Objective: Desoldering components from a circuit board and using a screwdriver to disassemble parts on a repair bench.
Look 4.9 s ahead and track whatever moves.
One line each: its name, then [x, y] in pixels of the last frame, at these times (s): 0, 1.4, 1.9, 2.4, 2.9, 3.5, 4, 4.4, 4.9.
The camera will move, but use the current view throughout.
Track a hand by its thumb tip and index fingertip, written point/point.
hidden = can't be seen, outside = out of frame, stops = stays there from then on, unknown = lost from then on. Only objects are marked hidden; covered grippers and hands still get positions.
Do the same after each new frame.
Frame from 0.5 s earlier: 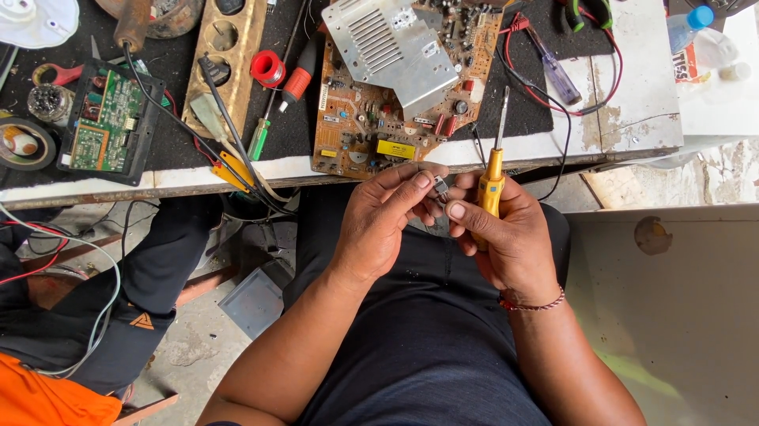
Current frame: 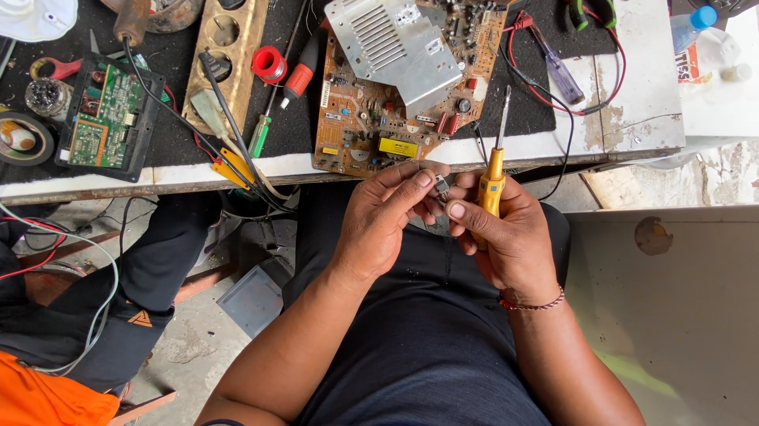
yellow-handled screwdriver: [495, 172] [497, 170] [496, 171] [498, 170] [498, 173] [517, 176] [506, 183] [500, 180] [500, 173]
left hand: [429, 178]/[437, 166] [432, 176]/[442, 164] [427, 178]/[438, 168] [427, 181]/[434, 171] [432, 189]/[434, 177] [440, 201]/[439, 178] [433, 194]/[436, 180] [430, 191]/[428, 186] [432, 195]/[427, 192]
right hand: [450, 209]/[462, 184] [450, 208]/[464, 184] [451, 208]/[463, 185] [452, 205]/[464, 181] [453, 201]/[465, 183] [462, 196]/[478, 181] [454, 196]/[470, 180] stops

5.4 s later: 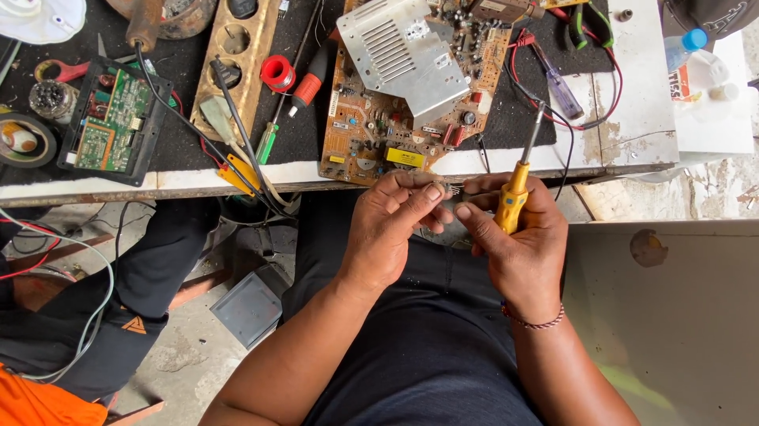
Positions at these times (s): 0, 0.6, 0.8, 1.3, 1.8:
yellow-handled screwdriver: [517, 183] [527, 198] stops
left hand: [439, 191]/[438, 182] [447, 196]/[446, 192] [451, 198]/[451, 192] [452, 200]/[453, 197] [455, 203]/[452, 208]
right hand: [461, 205]/[483, 189] [467, 198]/[504, 191] stops

